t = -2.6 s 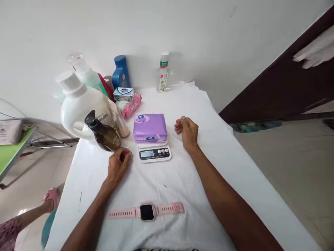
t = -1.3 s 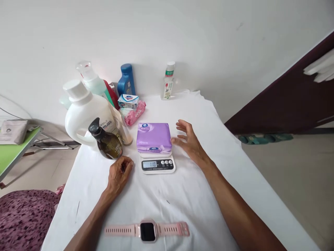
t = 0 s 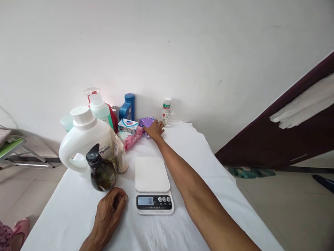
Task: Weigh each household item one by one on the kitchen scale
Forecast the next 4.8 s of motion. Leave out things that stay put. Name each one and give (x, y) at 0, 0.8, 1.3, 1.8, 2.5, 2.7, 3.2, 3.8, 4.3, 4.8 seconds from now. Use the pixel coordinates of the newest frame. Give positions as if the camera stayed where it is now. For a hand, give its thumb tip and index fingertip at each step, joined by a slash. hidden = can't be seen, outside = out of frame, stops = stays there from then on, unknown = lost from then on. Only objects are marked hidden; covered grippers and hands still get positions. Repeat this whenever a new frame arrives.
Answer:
clear bottle with white cap and green label: (166, 112) hidden hidden hidden (158, 161) (159, 157) stops
left hand: (126, 196)/(125, 200) (127, 200)/(129, 201) (127, 200)/(128, 199) (125, 198)/(125, 200) (125, 198)/(125, 200) (126, 197)/(125, 200) (126, 198)/(126, 199) (125, 203)/(124, 204) (120, 201)/(118, 204) (120, 202)/(118, 204)

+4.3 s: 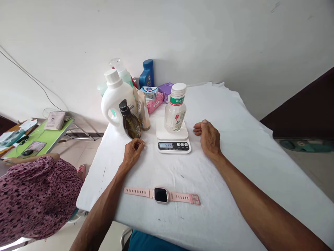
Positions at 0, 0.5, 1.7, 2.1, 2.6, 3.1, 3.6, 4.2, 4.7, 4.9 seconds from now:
clear bottle with white cap and green label: (176, 109) (176, 109) (177, 111) (173, 92) (165, 95) stops
beige squeeze tube: (143, 109) (143, 109) (143, 109) (143, 109) (143, 109) (143, 109) (141, 107) (154, 95) (175, 101) (174, 101)
right hand: (206, 119)/(195, 128) (206, 119)/(195, 129) (167, 117)/(179, 108) (165, 98)/(174, 90) (157, 101)/(166, 94) (147, 101)/(152, 98) (131, 103)/(136, 105) (144, 86)/(147, 89) (168, 91)/(170, 94) (167, 92)/(170, 96)

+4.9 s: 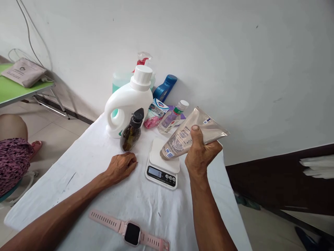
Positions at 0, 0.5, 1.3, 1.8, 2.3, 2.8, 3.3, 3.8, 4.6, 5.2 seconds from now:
beige squeeze tube: (190, 135) (194, 136) (194, 136) (194, 136) (194, 136) (203, 137) (226, 113) (219, 107) stops
left hand: (134, 163)/(133, 165) (133, 163)/(133, 164) (134, 163)/(134, 164) (136, 162)/(134, 163) (137, 161)/(134, 164) (139, 161)/(135, 164) (140, 160)/(136, 162) (141, 159)/(136, 162) (136, 161)/(134, 164) (133, 162)/(131, 164)
right hand: (195, 126)/(190, 129) (234, 164)/(212, 151) (208, 166)/(193, 165) (206, 163)/(189, 165) (180, 156)/(189, 148) (176, 145)/(179, 147) (204, 119)/(211, 119) (199, 115)/(208, 115) (196, 142)/(199, 140) (124, 126)/(131, 124)

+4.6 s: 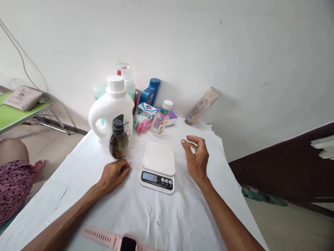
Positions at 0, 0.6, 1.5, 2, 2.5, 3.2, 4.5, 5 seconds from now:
dark olive pump bottle: (118, 139) (116, 141) (169, 139) (171, 139) (171, 138) (171, 138) (171, 138) (168, 138)
left hand: (128, 168)/(127, 171) (125, 169)/(124, 172) (126, 169)/(126, 172) (127, 168)/(126, 171) (127, 168)/(127, 170) (128, 169)/(127, 171) (142, 145)/(143, 148) (141, 144)/(142, 147)
right hand: (182, 140)/(187, 138) (105, 134)/(114, 132) (165, 127)/(170, 128) (165, 131)/(170, 130) (204, 157)/(191, 155) (199, 155)/(183, 154) (197, 153)/(183, 153) (165, 135)/(177, 128)

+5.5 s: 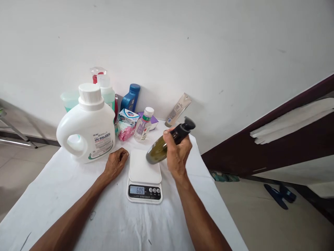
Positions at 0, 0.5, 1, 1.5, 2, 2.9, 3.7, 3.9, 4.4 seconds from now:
purple tissue pack: (150, 121) (150, 121) (150, 121) (150, 121) (152, 120) (173, 138) (148, 161) stops
dark olive pump bottle: (167, 143) (172, 116) (168, 110) stops
right hand: (166, 130)/(168, 130) (171, 109)/(174, 107) (166, 104)/(170, 103) (164, 106)/(177, 98) (144, 123)/(154, 114) (173, 146)/(186, 135) (192, 167)/(178, 161) (187, 164)/(177, 163) (182, 164)/(172, 165)

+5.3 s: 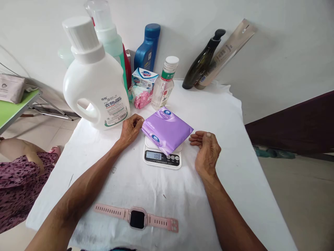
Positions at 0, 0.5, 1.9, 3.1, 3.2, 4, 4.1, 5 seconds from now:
purple tissue pack: (167, 130) (167, 130) (222, 88) (222, 85) stops
clear bottle with white cap and green label: (164, 84) (164, 84) (164, 84) (164, 84) (164, 84) (160, 87) (160, 87) (177, 118)
right hand: (210, 132)/(195, 134) (205, 135)/(202, 131) (214, 89)/(238, 83) unknown

